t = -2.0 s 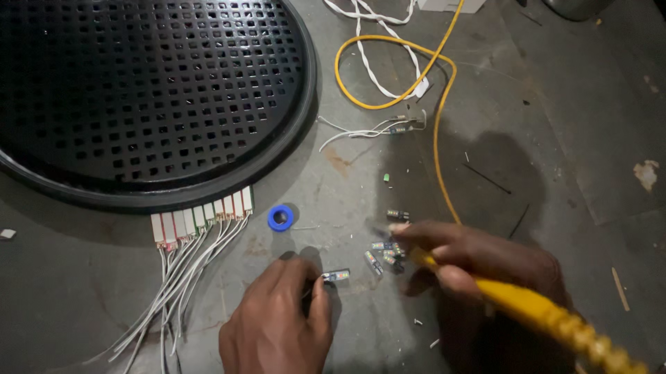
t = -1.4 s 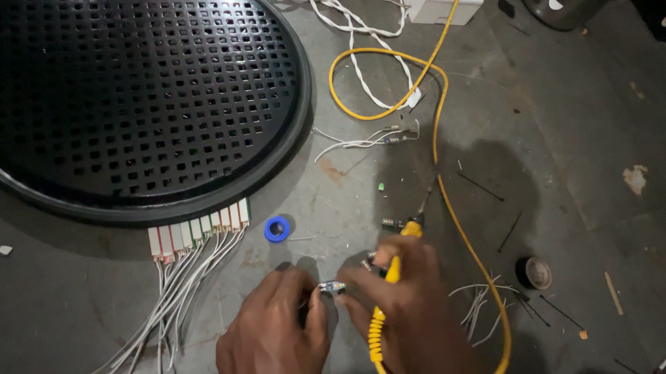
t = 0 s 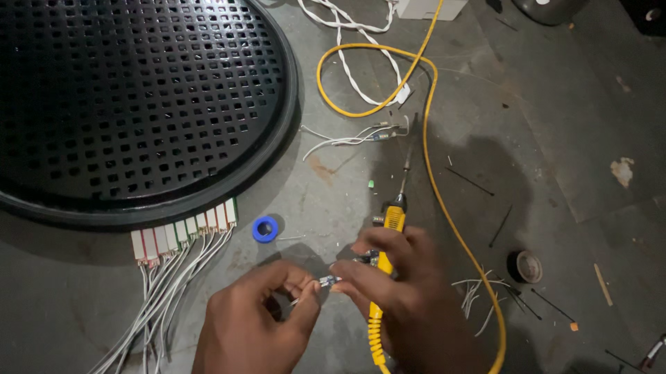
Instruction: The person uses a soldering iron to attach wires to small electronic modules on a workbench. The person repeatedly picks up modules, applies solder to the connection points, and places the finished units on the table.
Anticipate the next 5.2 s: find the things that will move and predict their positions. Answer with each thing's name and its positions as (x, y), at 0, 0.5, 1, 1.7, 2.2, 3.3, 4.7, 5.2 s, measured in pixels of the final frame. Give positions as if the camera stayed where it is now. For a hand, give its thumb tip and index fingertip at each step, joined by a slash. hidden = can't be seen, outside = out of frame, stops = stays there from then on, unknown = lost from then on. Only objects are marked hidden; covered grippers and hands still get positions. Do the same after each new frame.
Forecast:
yellow soldering iron: (392, 229) (379, 237) (434, 245) (424, 244) (428, 243) (423, 284) (434, 279) (427, 242)
small LED module with white leads: (329, 280) (317, 286) stops
left hand: (310, 297)/(303, 293) (304, 294)/(291, 293) (305, 293)/(289, 288) (306, 292)/(291, 287) (306, 292)/(290, 287) (307, 290)/(290, 288) (304, 296)/(292, 300) (307, 291)/(290, 290)
right hand: (348, 294)/(345, 264) (347, 287)/(345, 257) (511, 219)/(479, 262) (488, 208)/(462, 255) (508, 205)/(482, 259) (496, 219)/(457, 307) (486, 216)/(447, 277) (358, 296)/(361, 253)

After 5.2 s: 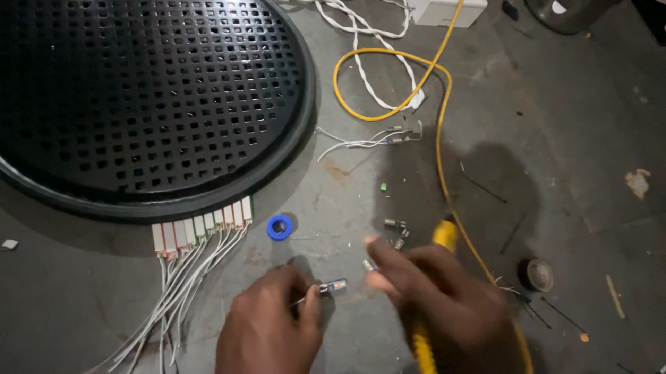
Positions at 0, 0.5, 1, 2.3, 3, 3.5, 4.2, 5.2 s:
yellow soldering iron: (442, 244) (386, 245) (391, 244) (505, 206) (446, 221) (440, 220) (455, 221) (445, 274)
right hand: (372, 295)/(377, 252) (349, 305)/(345, 276) (348, 299)/(351, 279) (594, 191)/(508, 184) (474, 187)/(446, 213) (467, 183)/(442, 210) (488, 180)/(455, 209) (453, 228)/(429, 266)

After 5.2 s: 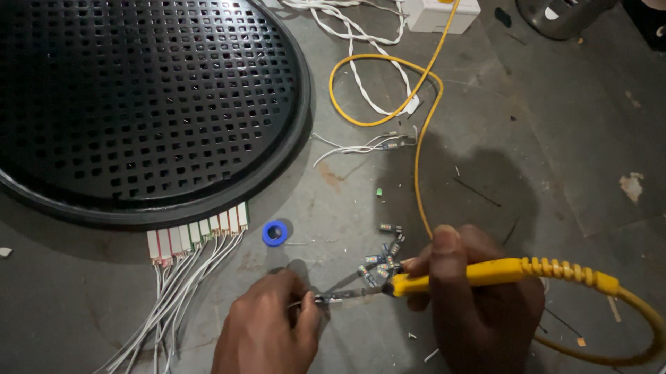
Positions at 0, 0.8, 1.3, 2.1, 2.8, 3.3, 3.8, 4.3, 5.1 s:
yellow soldering iron: (437, 280) (428, 284) (427, 285) (432, 287) (430, 262) (386, 256) (399, 249) (399, 245) (410, 251)
right hand: (444, 234)/(422, 272) (413, 238)/(406, 274) (414, 237)/(407, 274) (417, 245)/(412, 283) (374, 287)/(361, 250) (340, 316)/(340, 295) (347, 312)/(349, 289) (340, 309)/(345, 277) (347, 312)/(350, 280)

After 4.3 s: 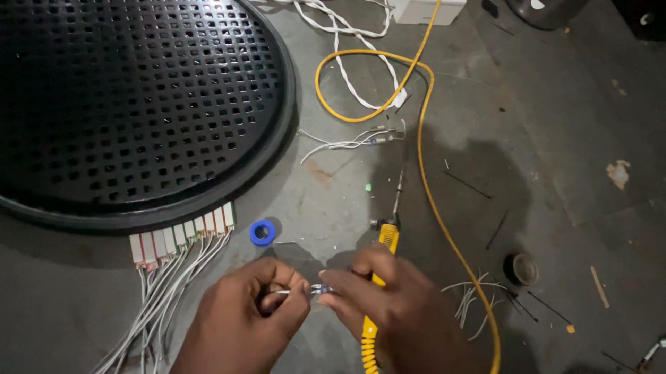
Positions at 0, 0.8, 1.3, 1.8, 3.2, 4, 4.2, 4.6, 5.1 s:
yellow soldering iron: (387, 241) (398, 246) (397, 246) (531, 188) outside (640, 224) outside outside outside
small LED module with white leads: (321, 289) (322, 292) (310, 296) hidden (415, 164) stops
right hand: (329, 307)/(333, 275) (335, 310)/(337, 278) (339, 289)/(338, 267) (443, 230)/(456, 210) (665, 201)/(635, 171) (627, 206)/(609, 174) outside/(632, 182) outside outside

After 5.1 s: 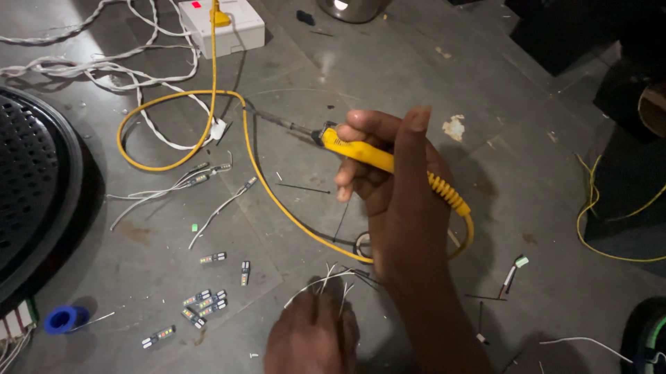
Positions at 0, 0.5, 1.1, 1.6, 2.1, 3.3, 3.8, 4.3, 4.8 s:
yellow soldering iron: (356, 151) (332, 150) (237, 201) (220, 209) (223, 234) (209, 255) (186, 262) (184, 263) (198, 252)
short white wire pair: hidden hidden outside (120, 369) (103, 362) (101, 354) (100, 354) (100, 353) (113, 353)
left hand: (345, 315)/(327, 283) (341, 311)/(329, 306) outside/(92, 366) (129, 354)/(119, 329) outside/(102, 343) outside/(85, 336) outside/(86, 325) (93, 373)/(88, 325) (103, 371)/(101, 371)
right hand: (427, 115)/(356, 123) (363, 132)/(335, 128) (267, 171)/(253, 184) (248, 181)/(231, 199) (262, 186)/(234, 223) (214, 212)/(211, 239) (190, 218)/(188, 250) (188, 221)/(187, 250) (212, 208)/(210, 238)

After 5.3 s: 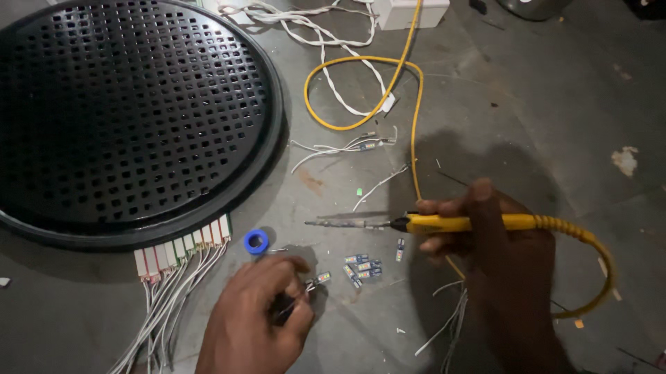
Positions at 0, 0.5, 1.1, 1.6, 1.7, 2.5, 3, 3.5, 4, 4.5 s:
yellow soldering iron: (442, 223) (443, 223) (444, 224) (461, 230) (470, 240) (424, 281) (418, 282) (421, 282) (417, 285) (420, 288)
left hand: (300, 303)/(292, 294) (304, 310)/(291, 303) (306, 311)/(293, 306) (312, 316)/(299, 315) (314, 315)/(299, 316) (309, 311)/(293, 315) stops
right hand: (486, 185)/(449, 212) (491, 183)/(450, 210) (490, 184)/(453, 213) (506, 193)/(472, 218) (519, 198)/(480, 229) (453, 234)/(422, 267) (444, 235)/(417, 265) (446, 237)/(421, 264) (441, 241)/(416, 271) (448, 242)/(420, 274)

